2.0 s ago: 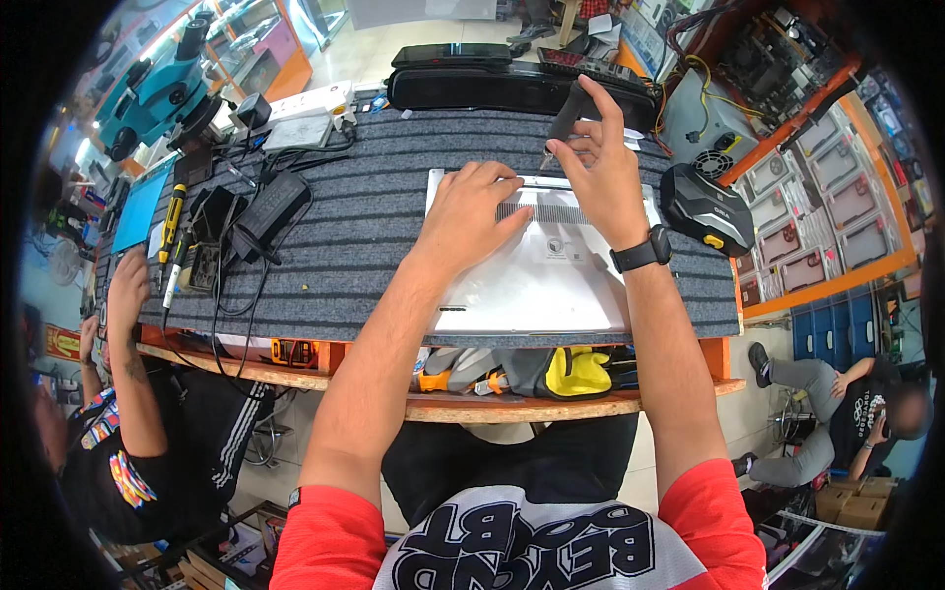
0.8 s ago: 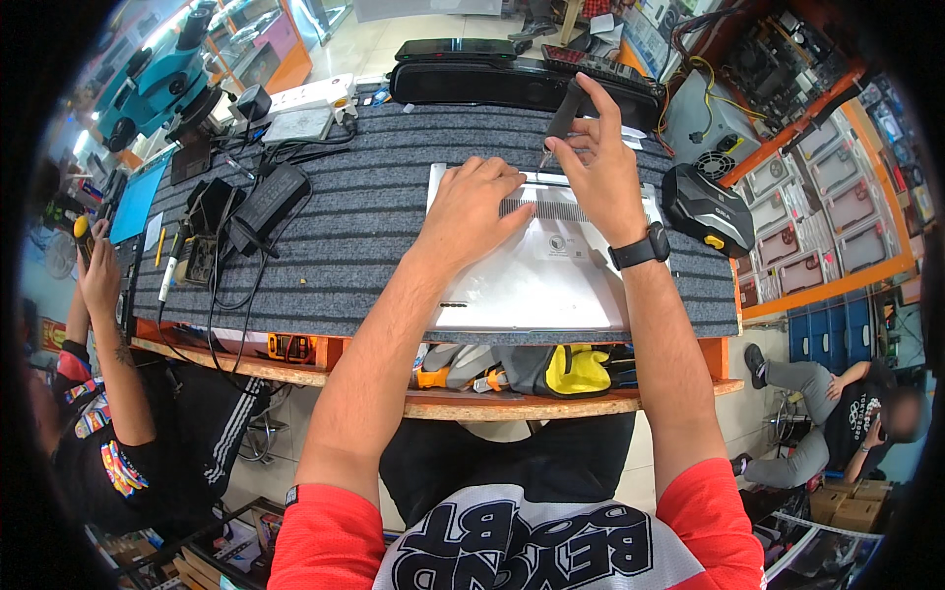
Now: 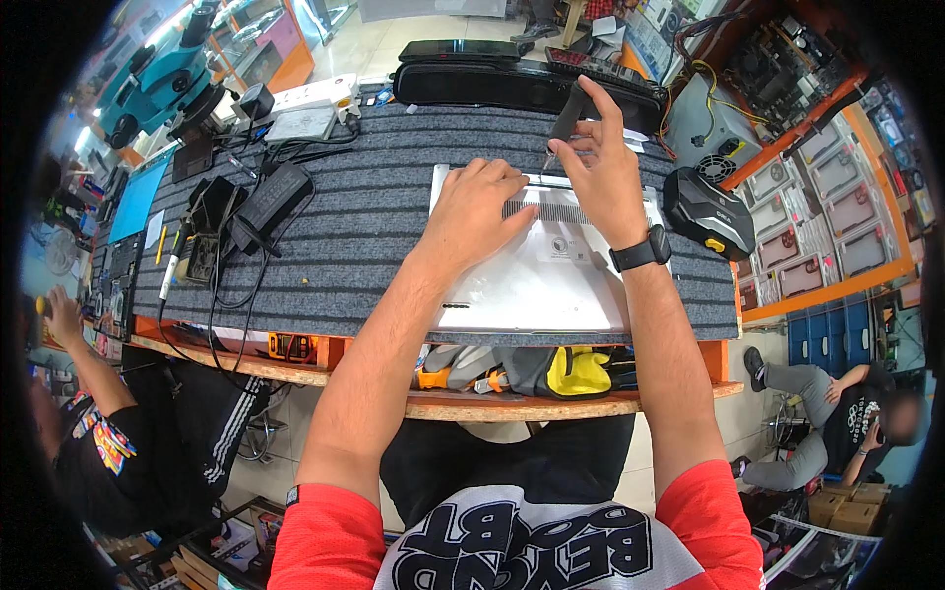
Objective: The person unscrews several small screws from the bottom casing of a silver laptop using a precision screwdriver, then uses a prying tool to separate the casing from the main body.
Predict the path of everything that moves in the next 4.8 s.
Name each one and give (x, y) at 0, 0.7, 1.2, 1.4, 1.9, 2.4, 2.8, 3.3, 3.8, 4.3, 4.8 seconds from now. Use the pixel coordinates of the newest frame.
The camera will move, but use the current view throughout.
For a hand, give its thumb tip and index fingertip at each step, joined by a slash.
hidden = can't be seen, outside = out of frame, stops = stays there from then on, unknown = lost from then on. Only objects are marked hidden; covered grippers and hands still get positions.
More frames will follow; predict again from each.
left hand: (529, 211)/(522, 181) (528, 213)/(522, 181) (531, 212)/(523, 181) (529, 212)/(521, 181) (530, 213)/(522, 181) (530, 212)/(522, 181) (529, 212)/(521, 181) (529, 212)/(523, 182) (527, 190)/(521, 180) (529, 204)/(521, 178) unknown
right hand: (556, 145)/(587, 82) (549, 142)/(583, 78) (552, 140)/(580, 77) (554, 140)/(580, 77) (555, 141)/(582, 76) (551, 140)/(581, 76) (547, 138)/(576, 74) (549, 137)/(577, 72) (554, 134)/(602, 69) (564, 137)/(602, 74) (558, 140)/(587, 77)

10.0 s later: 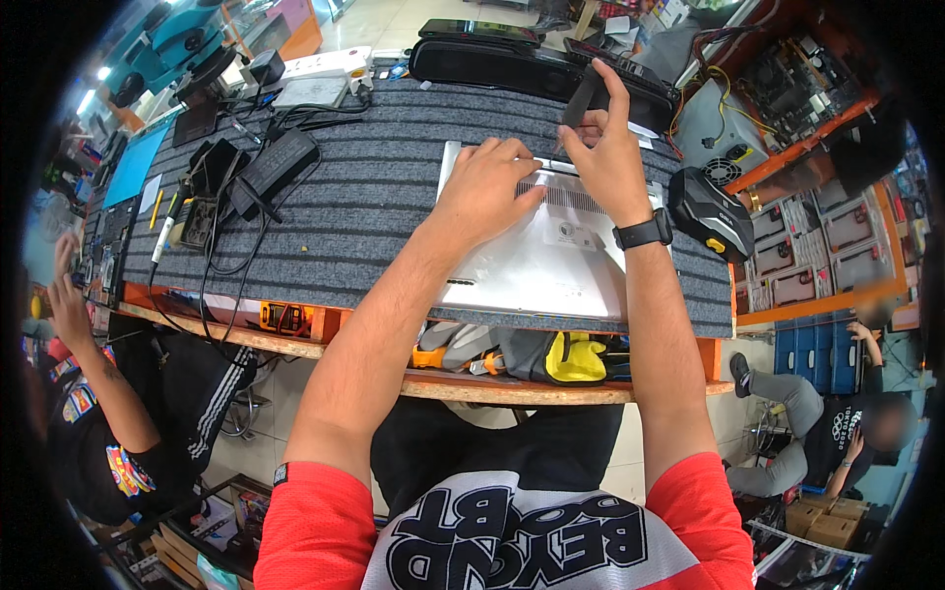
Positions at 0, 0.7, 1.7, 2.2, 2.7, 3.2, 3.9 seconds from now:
black precision screwdriver: (577, 103) (700, 117) (642, 109) (592, 109) (590, 109) (579, 107) (576, 106)
right hand: (557, 130)/(599, 67) (717, 120)/(699, 107) (622, 113)/(680, 87) (573, 130)/(619, 77) (571, 131)/(616, 77) (564, 134)/(600, 72) (561, 136)/(593, 68)

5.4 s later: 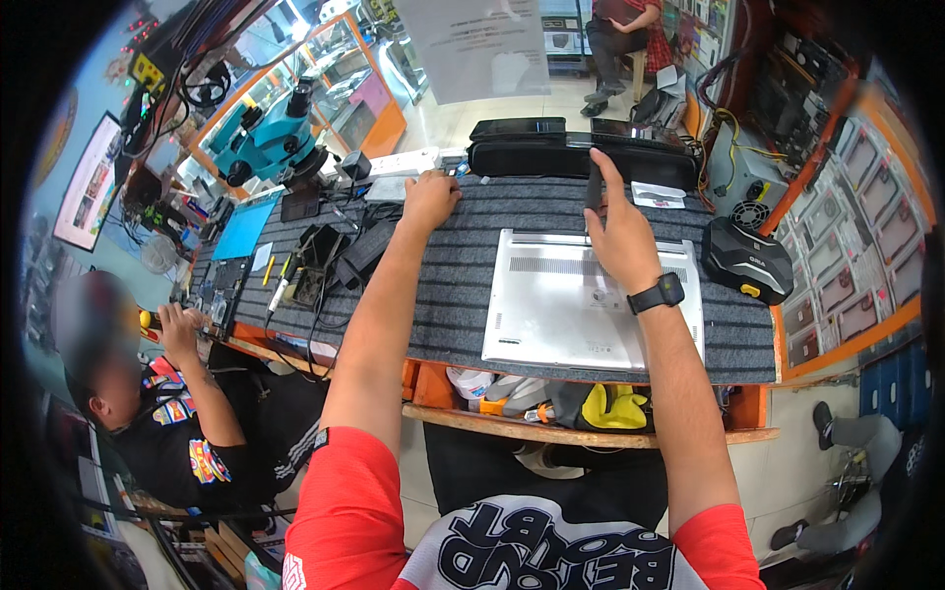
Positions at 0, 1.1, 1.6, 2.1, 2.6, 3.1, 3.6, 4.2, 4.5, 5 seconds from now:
black precision screwdriver: (595, 192) (588, 190) (597, 189) (592, 155) (537, 153) (536, 151) (539, 151) (532, 166) (521, 177) (520, 180)
left hand: (456, 195)/(453, 192) (496, 207)/(494, 206) (491, 203)/(499, 205) (500, 208)/(512, 213) (494, 208)/(511, 213) (497, 208)/(512, 210) (489, 203)/(503, 204) (500, 215)/(507, 212) (507, 231)/(508, 223) (514, 238)/(513, 230)
right hand: (589, 216)/(597, 156) (591, 211)/(592, 149) (596, 214)/(604, 149) (572, 188)/(624, 112) (522, 185)/(575, 96) (520, 183)/(568, 98) (516, 174)/(580, 109) (524, 188)/(560, 122) (516, 198)/(534, 134) (516, 200)/(530, 136)

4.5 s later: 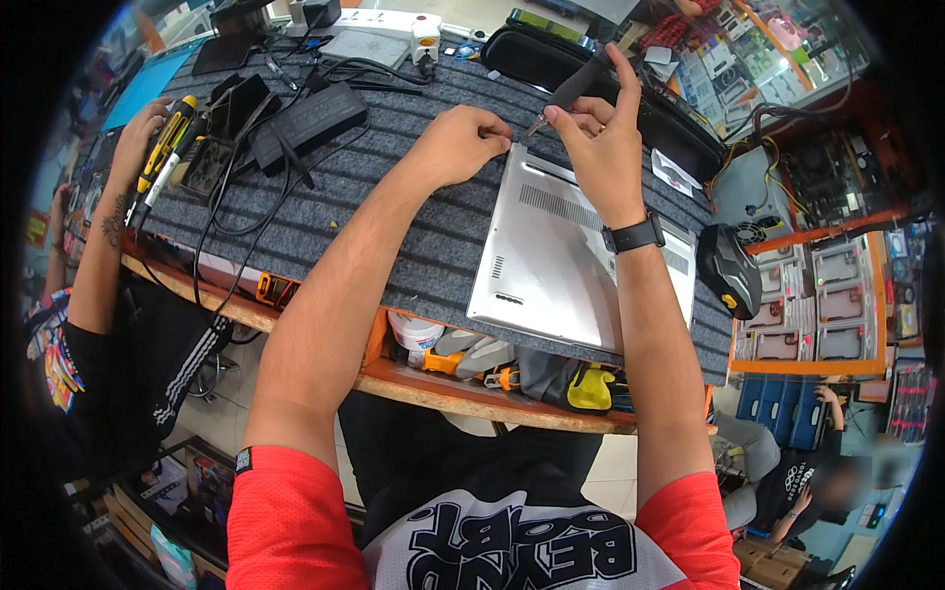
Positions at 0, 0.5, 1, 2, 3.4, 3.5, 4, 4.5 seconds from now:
right hand: (552, 113)/(611, 56) (548, 115)/(604, 55) (546, 115)/(602, 55) (539, 116)/(588, 49) stops

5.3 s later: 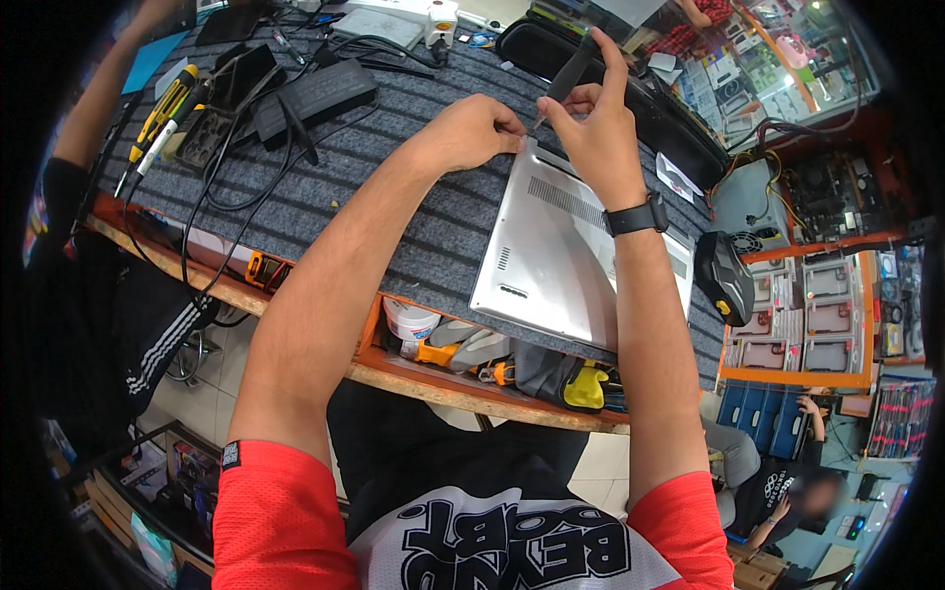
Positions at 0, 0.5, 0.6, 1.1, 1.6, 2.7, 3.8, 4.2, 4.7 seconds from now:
black precision screwdriver: (564, 80) (564, 81) (565, 82) (569, 80) (563, 82) (566, 99) stops
left hand: (524, 146)/(517, 134) (527, 158)/(520, 133) (524, 144)/(517, 124) (447, 45)/(453, 33) (450, 54)/(448, 49) (510, 74)/(500, 68) (502, 78)/(495, 72) stops
right hand: (550, 106)/(600, 36) (547, 108)/(599, 37) (546, 108)/(598, 38) (546, 109)/(599, 37) (545, 104)/(593, 40) (559, 83)/(582, 73) (570, 93)/(584, 81) (571, 92)/(586, 83) (573, 97)/(576, 86)

